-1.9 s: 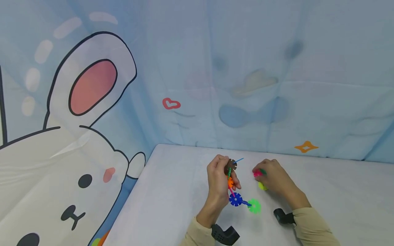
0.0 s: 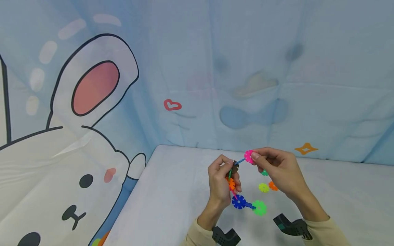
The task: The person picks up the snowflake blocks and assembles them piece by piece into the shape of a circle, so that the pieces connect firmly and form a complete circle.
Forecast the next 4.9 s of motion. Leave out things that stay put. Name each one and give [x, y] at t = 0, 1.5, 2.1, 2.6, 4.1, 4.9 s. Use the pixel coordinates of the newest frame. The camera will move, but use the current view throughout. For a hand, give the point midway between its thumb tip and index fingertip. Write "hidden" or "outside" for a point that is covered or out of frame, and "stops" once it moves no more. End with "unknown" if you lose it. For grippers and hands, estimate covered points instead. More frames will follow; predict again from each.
pink snowflake block: [250, 156] [246, 160] [239, 162] stops
purple snowflake block: hidden hidden [274, 172] [276, 172] [247, 162] [246, 163]
right hand: [260, 155] [259, 156] [281, 162] [282, 171] [261, 162] [258, 162]

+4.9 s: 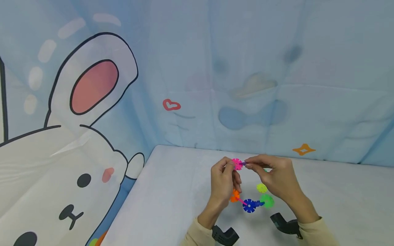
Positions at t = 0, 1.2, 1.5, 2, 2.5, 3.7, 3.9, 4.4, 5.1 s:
multicolored snowflake block chain: [236, 196] [234, 201] [234, 201] [233, 200] [232, 200] [234, 201] [234, 202] [235, 202] [237, 205]
pink snowflake block: [237, 164] [238, 169] [238, 169] [236, 167] [235, 166] [237, 167] [236, 168] [237, 169] [231, 173]
purple snowflake block: [244, 163] [248, 167] [247, 167] [244, 165] [242, 163] [243, 165] [243, 165] [242, 165] [237, 167]
teal green snowflake block: hidden [261, 173] [262, 175] [263, 176] [257, 161] [253, 163] [252, 164] [251, 164] [243, 163]
right hand: [257, 162] [270, 173] [271, 175] [272, 175] [267, 160] [262, 159] [261, 160] [260, 160] [271, 176]

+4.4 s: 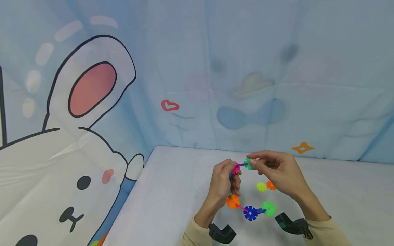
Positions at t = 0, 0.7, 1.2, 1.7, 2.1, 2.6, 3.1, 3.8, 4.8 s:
multicolored snowflake block chain: [234, 202] [236, 204] [238, 206] [240, 207] [243, 206] [245, 209] [247, 212] [246, 209] [244, 207]
pink snowflake block: [236, 169] [230, 172] [231, 173] [233, 176] [234, 175] [238, 177] [242, 180] [234, 178] [234, 177]
teal green snowflake block: [249, 163] [242, 162] [244, 165] [243, 165] [242, 163] [247, 166] [249, 169] [241, 166] [241, 165]
yellow snowflake block: [261, 187] [261, 187] [263, 189] [264, 170] [260, 166] [257, 169] [258, 171] [251, 168] [251, 165]
left hand: [247, 166] [246, 165] [247, 164] [249, 165] [249, 166] [254, 167] [257, 169] [249, 168] [249, 166]
right hand: [259, 159] [270, 174] [271, 188] [273, 171] [270, 166] [270, 171] [269, 172] [286, 178] [284, 184]

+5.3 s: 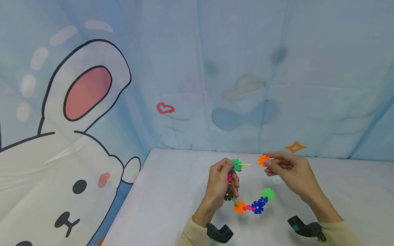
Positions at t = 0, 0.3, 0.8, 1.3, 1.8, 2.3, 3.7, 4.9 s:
multicolored snowflake block chain: [240, 206] [241, 206] [242, 207] [244, 211] [245, 211] [246, 213] [243, 213] [253, 211]
pink snowflake block: [230, 178] [229, 177] [230, 178] [231, 180] [231, 181] [232, 181] [230, 191] [230, 190]
purple snowflake block: hidden hidden hidden hidden [233, 173] [234, 174] [230, 184] hidden
teal green snowflake block: [236, 165] [235, 164] [236, 165] [238, 167] [239, 168] [240, 168] [232, 177] [232, 175]
yellow snowflake block: [246, 165] [244, 163] [245, 164] [247, 166] [247, 167] [248, 168] [238, 171] [237, 168]
orange snowflake block: [264, 161] [258, 162] [256, 165] [257, 167] [258, 167] [258, 168] [243, 168] [242, 164]
white snowflake block: [277, 180] [277, 180] hidden hidden hidden hidden hidden [258, 164]
right hand: [274, 159] [269, 160] [267, 162] [268, 164] [268, 162] [267, 164] [284, 171] [270, 164]

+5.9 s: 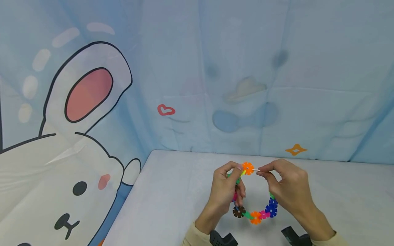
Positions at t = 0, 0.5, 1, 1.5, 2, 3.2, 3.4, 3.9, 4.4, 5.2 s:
multicolored snowflake block chain: [255, 217] [253, 216] [249, 204] [249, 200] [252, 197] [256, 201] [256, 202] stops
pink snowflake block: [235, 196] [234, 196] [224, 187] [221, 186] [223, 189] [227, 195] stops
teal green snowflake block: [237, 180] [234, 178] [225, 173] [220, 171] [223, 174] [218, 178] [219, 178] [219, 176] [219, 175] [221, 174]
yellow snowflake block: [243, 174] [242, 173] [228, 165] [223, 162] [227, 165] [234, 174] [235, 174] [233, 173] stops
orange snowflake block: [247, 168] [246, 169] [233, 160] [227, 157] [233, 159] [239, 168] stops
white snowflake block: [256, 170] [253, 171] [242, 160] [237, 156] [242, 160] [250, 171] stops
left hand: [254, 168] [252, 168] [240, 161] [235, 158] [238, 160] [244, 168] [246, 169] [245, 167] stops
right hand: [270, 170] [266, 170] [274, 163] [270, 171] [271, 168] [275, 174] [275, 174] [272, 175] [270, 174] [269, 172]

